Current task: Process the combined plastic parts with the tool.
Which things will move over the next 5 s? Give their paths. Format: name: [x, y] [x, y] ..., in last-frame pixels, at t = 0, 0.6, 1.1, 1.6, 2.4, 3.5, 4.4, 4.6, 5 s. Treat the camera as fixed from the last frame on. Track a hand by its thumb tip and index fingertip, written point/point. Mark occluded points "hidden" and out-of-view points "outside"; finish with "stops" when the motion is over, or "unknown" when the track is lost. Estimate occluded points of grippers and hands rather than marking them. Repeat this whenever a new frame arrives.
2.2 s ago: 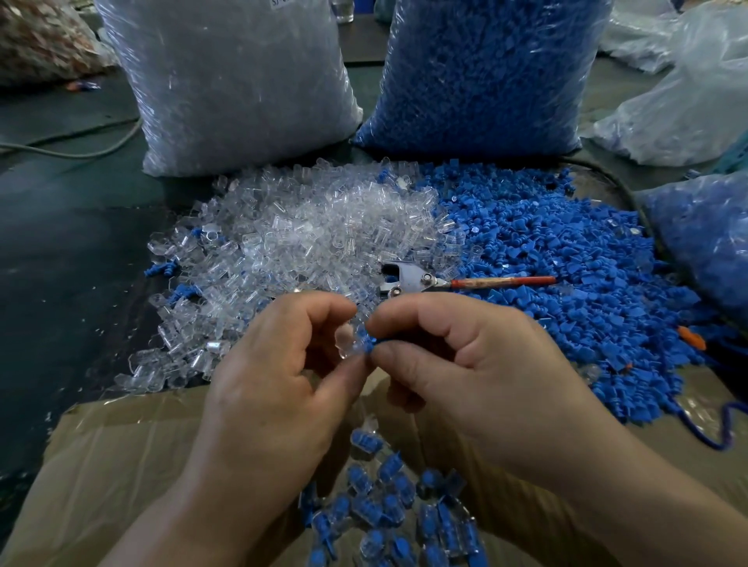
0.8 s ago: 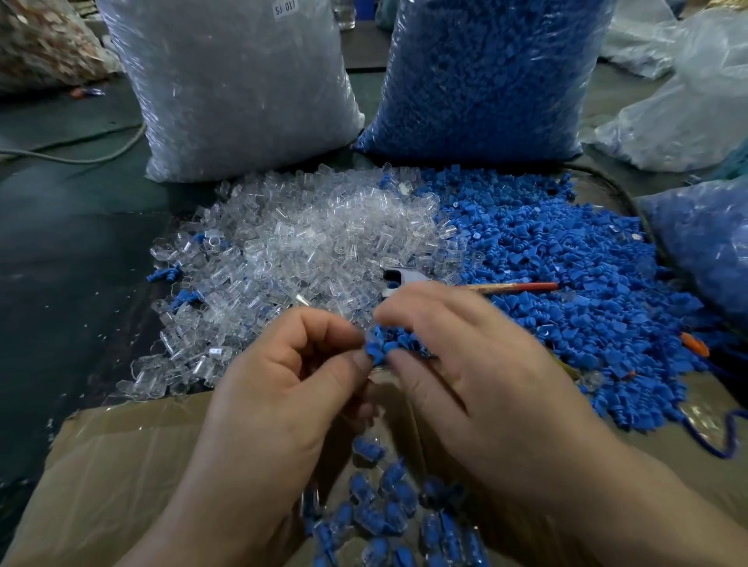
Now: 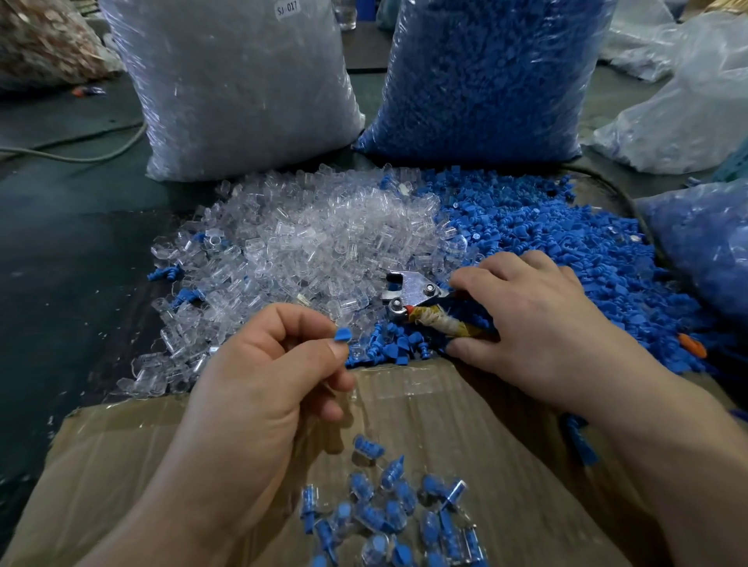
pliers with red and yellow handles: [437, 304] [415, 332] [418, 339] [433, 311] [457, 291] stops
blue and clear plastic assembly: [342, 336] [335, 327] [347, 335] [340, 343] [369, 346] hidden hidden hidden hidden
blue plastic insert: hidden hidden hidden hidden hidden hidden hidden [411, 306] [380, 340]
clear plastic shell: hidden hidden hidden hidden hidden hidden [323, 320] [334, 328] [354, 340]
left hand: [345, 362]/[343, 344] [338, 341]/[333, 329] [348, 358]/[351, 333] [331, 351]/[340, 337] [350, 342]/[364, 338] [378, 379]/[356, 312] [328, 332]/[321, 302] [325, 340]/[327, 324] [339, 344]/[347, 338]
right hand: [434, 341]/[438, 276] [434, 370]/[417, 307] [418, 381]/[408, 317] [426, 350]/[439, 287] [384, 354]/[390, 358] [359, 356]/[378, 338] [384, 315]/[391, 317] [402, 315]/[393, 286] [386, 346]/[375, 342]

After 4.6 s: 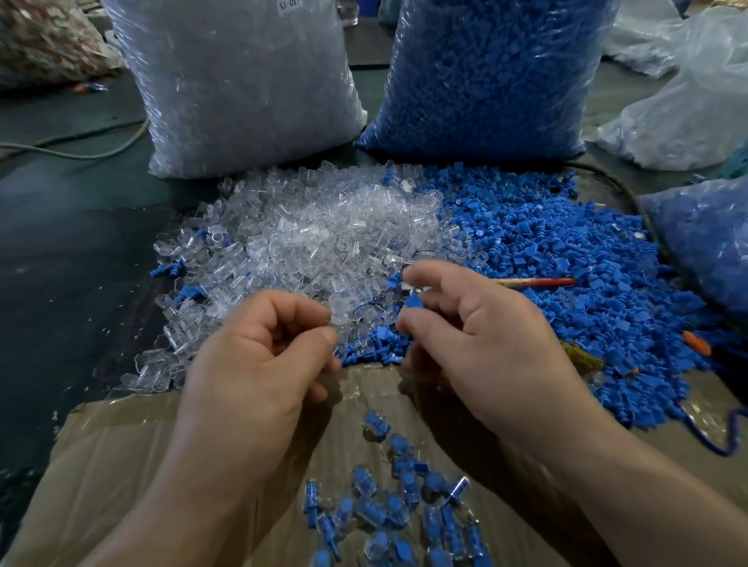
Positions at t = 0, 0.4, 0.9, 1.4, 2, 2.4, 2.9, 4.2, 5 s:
pliers with red and yellow handles: [503, 283] [503, 283] [503, 283] [453, 292] [409, 332] [417, 327] [416, 336] [454, 289] [454, 289]
blue plastic insert: [413, 303] [381, 336] [371, 340] [361, 343] [335, 320] [338, 316] [342, 329] [369, 333] hidden
clear plastic shell: [335, 324] [355, 336] hidden hidden hidden hidden hidden [365, 350] hidden
left hand: [327, 336]/[328, 320] [340, 341]/[348, 334] [372, 368]/[373, 346] [361, 356]/[360, 342] [338, 337]/[335, 318] [334, 339]/[333, 313] [342, 351]/[345, 322] [357, 331]/[361, 359] [383, 411]/[384, 394]
right hand: [403, 311]/[394, 282] [387, 342]/[376, 337] [380, 357]/[361, 340] [449, 328]/[463, 259] [433, 370]/[414, 305] [434, 374]/[412, 303] [425, 375]/[409, 324] [379, 349]/[384, 369] [402, 416]/[417, 415]

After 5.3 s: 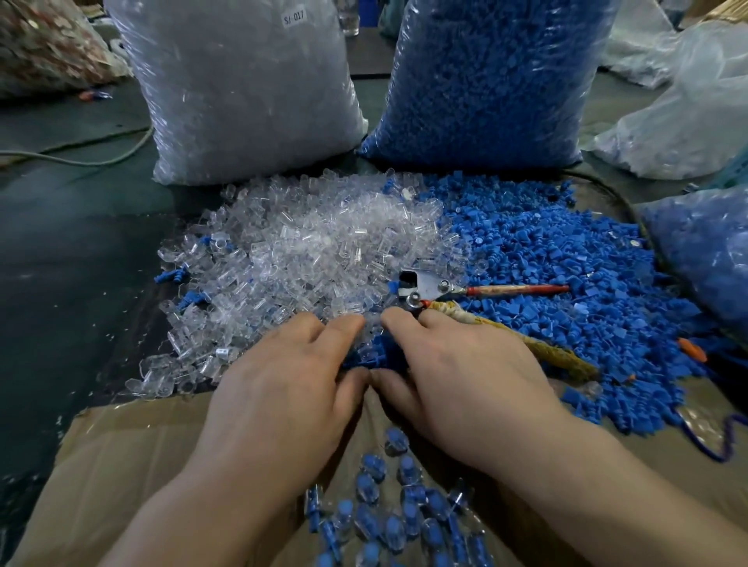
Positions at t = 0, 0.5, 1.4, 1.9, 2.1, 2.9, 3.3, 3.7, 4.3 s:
pliers with red and yellow handles: [456, 300] [456, 300] [456, 300] [456, 300] [456, 300] [456, 300] [456, 300] [448, 299] [416, 331]
blue plastic insert: hidden hidden hidden [386, 346] [375, 352] [373, 352] [362, 347] [356, 341] [342, 326]
left hand: [373, 366]/[366, 307] [365, 362]/[362, 359] [372, 391]/[349, 374] [355, 353]/[356, 349] [362, 353]/[363, 348] [372, 373]/[375, 350] [358, 356]/[361, 342] [355, 353]/[357, 341] [333, 343]/[339, 331]
right hand: [362, 362]/[374, 318] [365, 360]/[380, 352] [380, 356]/[380, 351] [393, 348]/[390, 342] [380, 362]/[380, 356] [380, 351]/[363, 337] [426, 338]/[434, 250] [451, 332]/[458, 275] [433, 369]/[411, 302]

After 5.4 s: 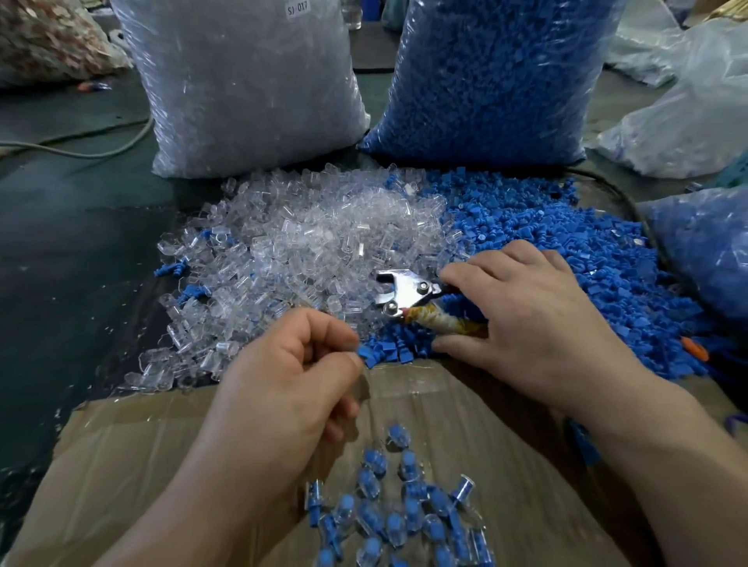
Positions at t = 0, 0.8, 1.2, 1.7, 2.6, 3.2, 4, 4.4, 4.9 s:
pliers with red and yellow handles: [435, 304] [451, 305] stops
blue plastic insert: [363, 352] [383, 347] [357, 390] [378, 427] hidden hidden hidden hidden hidden
clear plastic shell: hidden [381, 354] [349, 386] [378, 429] hidden hidden hidden hidden hidden
clear plastic shell: hidden hidden hidden hidden hidden [364, 348] [373, 330] [370, 337] [388, 323]
left hand: [354, 354]/[365, 340] [381, 334]/[376, 372] [358, 396]/[367, 374] [366, 375]/[353, 313] [376, 359]/[371, 340] [377, 358]/[376, 335] [384, 357]/[365, 328] [392, 362]/[372, 322] [388, 361]/[383, 281]
right hand: [427, 344]/[436, 282] [389, 347]/[401, 370] [396, 365]/[431, 366] [370, 359]/[394, 346] [348, 401]/[369, 387] [382, 338]/[390, 346] [399, 340]/[383, 329] [396, 332]/[386, 329] [394, 335]/[397, 339]

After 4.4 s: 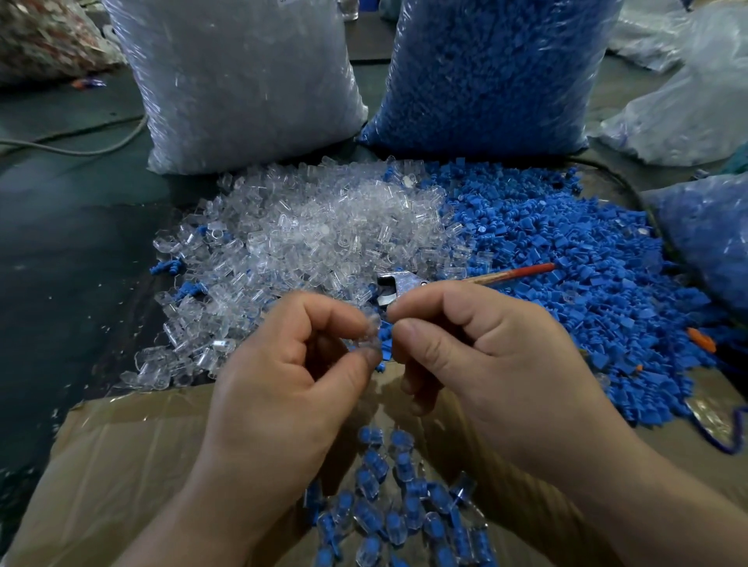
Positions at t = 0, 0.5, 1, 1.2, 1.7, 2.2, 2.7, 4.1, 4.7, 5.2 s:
pliers with red and yellow handles: [467, 281] [467, 281] [467, 281] [467, 281] [438, 303] [422, 284] [412, 321] [443, 300] stops
blue plastic insert: hidden [379, 335] [375, 336] [374, 355] [355, 332] [342, 320] [335, 306] [380, 346] [400, 381] hidden
clear plastic shell: [366, 333] [384, 319] [375, 330] hidden hidden hidden hidden hidden [393, 378] hidden
left hand: [389, 358]/[368, 318] [384, 358]/[377, 276] [399, 350]/[382, 313] [389, 360]/[373, 335] [361, 365]/[356, 339] [337, 342]/[337, 318] [333, 330]/[327, 312] [375, 348]/[378, 339] [396, 392]/[402, 372] [386, 454]/[392, 423]
right hand: [392, 328]/[382, 325] [390, 331]/[394, 335] [379, 339]/[373, 343] [387, 350]/[364, 327] [443, 336]/[445, 267] [440, 323]/[431, 272] [439, 361]/[414, 292] [381, 352]/[393, 354] [403, 389]/[419, 429] [375, 448]/[401, 442]

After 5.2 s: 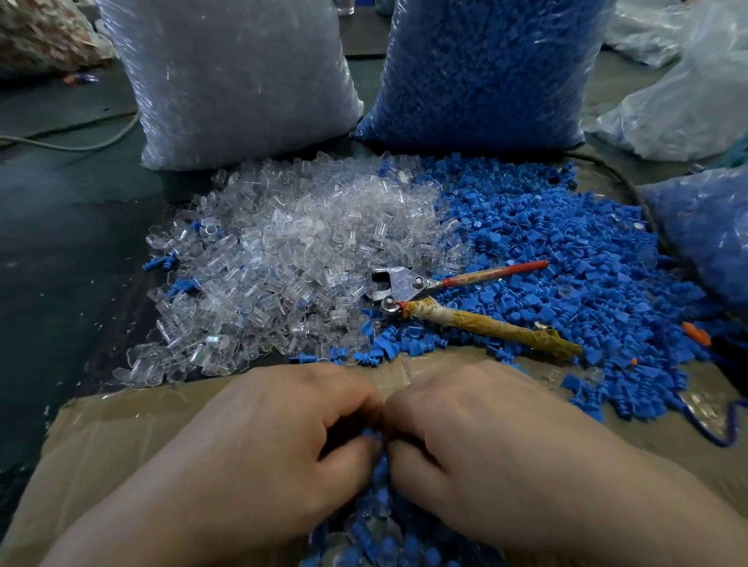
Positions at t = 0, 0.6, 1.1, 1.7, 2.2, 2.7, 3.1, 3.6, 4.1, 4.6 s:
blue plastic insert: hidden hidden hidden hidden hidden hidden [369, 329] [361, 332] [354, 335] [343, 325]
clear plastic shell: hidden hidden hidden hidden hidden [328, 322] [348, 324] hidden hidden hidden
left hand: [381, 448]/[387, 418] [360, 358]/[332, 294] [351, 351]/[343, 318] [358, 357]/[364, 317] [354, 353]/[341, 349] [321, 317]/[323, 309] [356, 335]/[350, 314] [375, 351]/[369, 323] [366, 340]/[349, 327] [348, 341]/[339, 324]
right hand: [369, 442]/[395, 437] [337, 360]/[382, 332] [373, 425]/[396, 407] [342, 363]/[363, 326] [377, 337]/[392, 336] [386, 310]/[392, 301] [372, 338]/[365, 315] [371, 351]/[355, 334] [398, 341]/[389, 274] [440, 337]/[441, 266]

